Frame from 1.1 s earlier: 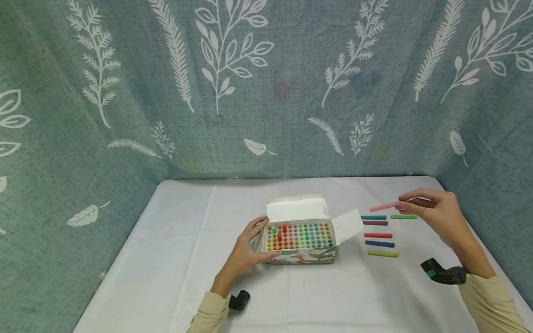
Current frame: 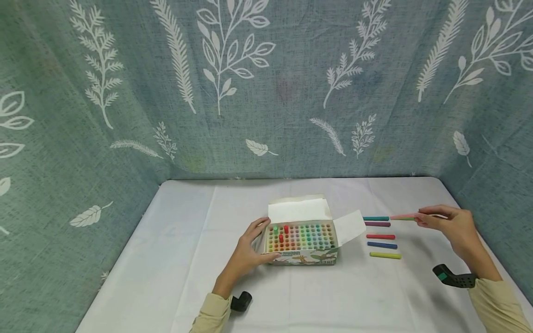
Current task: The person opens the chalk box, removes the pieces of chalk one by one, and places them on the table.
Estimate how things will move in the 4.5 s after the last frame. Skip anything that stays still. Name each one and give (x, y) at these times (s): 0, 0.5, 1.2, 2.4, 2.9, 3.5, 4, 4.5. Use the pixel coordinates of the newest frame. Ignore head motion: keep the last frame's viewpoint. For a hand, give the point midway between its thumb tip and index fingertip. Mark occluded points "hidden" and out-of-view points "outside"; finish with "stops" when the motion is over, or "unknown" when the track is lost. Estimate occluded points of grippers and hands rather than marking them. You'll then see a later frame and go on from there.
pink chalk stick: (404, 216) (406, 221) (407, 223) (408, 223) (410, 225) stops
right hand: (407, 213) (409, 216) (412, 220) (408, 225) (406, 227) (396, 216) (367, 207) (333, 210)

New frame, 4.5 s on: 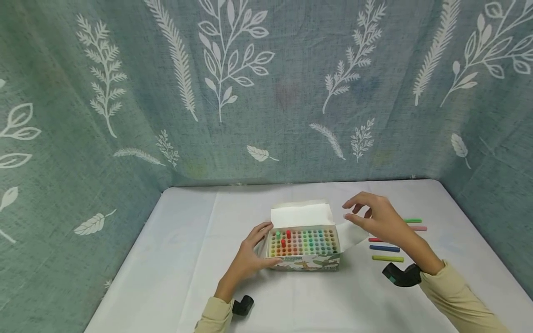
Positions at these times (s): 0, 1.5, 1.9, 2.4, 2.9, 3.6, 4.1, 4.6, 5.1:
red chalk stick: (288, 235) (288, 235) (289, 233) (289, 234) (289, 231) (299, 224) (319, 217) (345, 211) (376, 216)
right hand: (334, 212) (274, 235) (275, 235) (276, 234) (277, 225) (290, 218) (313, 210) (344, 204) (376, 210)

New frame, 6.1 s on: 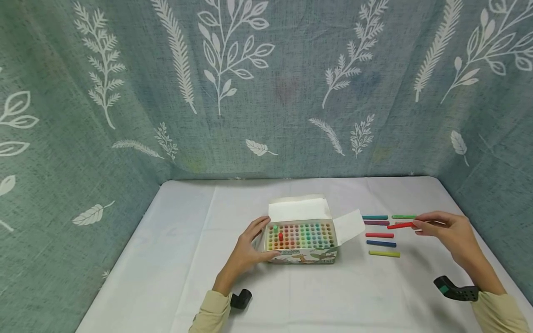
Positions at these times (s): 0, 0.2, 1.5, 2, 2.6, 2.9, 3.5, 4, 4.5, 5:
red chalk stick: (401, 225) (405, 228) (414, 237) stops
right hand: (404, 219) (407, 222) (415, 234) (414, 232) (393, 215) (378, 212) (342, 211) (315, 217) (292, 227) (272, 234)

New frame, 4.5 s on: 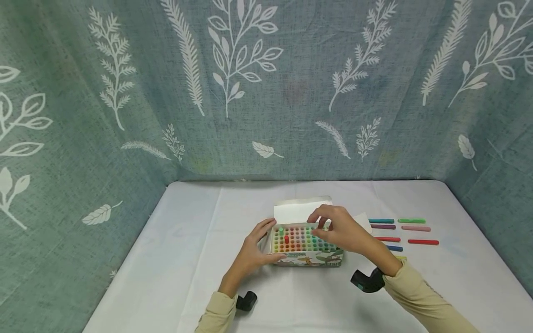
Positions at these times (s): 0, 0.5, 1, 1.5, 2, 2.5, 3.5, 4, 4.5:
red chalk stick: (286, 240) (286, 240) (286, 240) (287, 237) (288, 234) (296, 224) (343, 215) (371, 216) (393, 222)
right hand: (299, 229) (278, 235) (273, 239) (274, 238) (275, 229) (289, 220) (344, 209) (373, 211) (393, 218)

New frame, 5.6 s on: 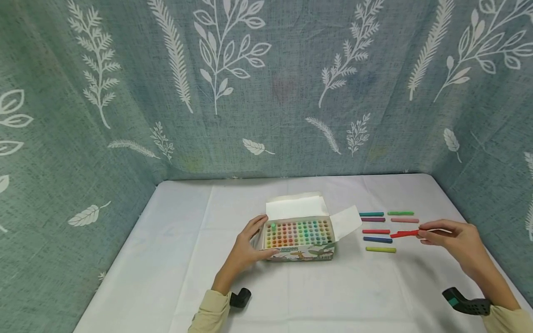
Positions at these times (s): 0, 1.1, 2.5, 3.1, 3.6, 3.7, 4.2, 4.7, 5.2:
red chalk stick: (406, 234) (417, 254) (414, 245) stops
right hand: (409, 228) (421, 246) (412, 234) (383, 216) (337, 211) (329, 213) (294, 221) (274, 224) (260, 229)

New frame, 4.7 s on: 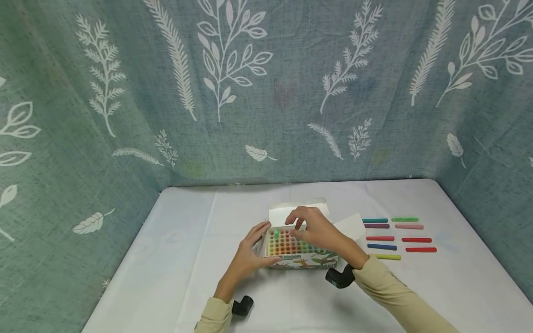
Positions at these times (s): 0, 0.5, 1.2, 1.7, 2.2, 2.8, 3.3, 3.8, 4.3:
green chalk stick: (277, 235) (277, 235) (277, 233) (277, 231) (279, 226) (296, 217) (322, 213) (345, 215) (364, 224)
right hand: (278, 229) (263, 234) (265, 232) (263, 230) (267, 223) (293, 212) (321, 209) (346, 211) (364, 220)

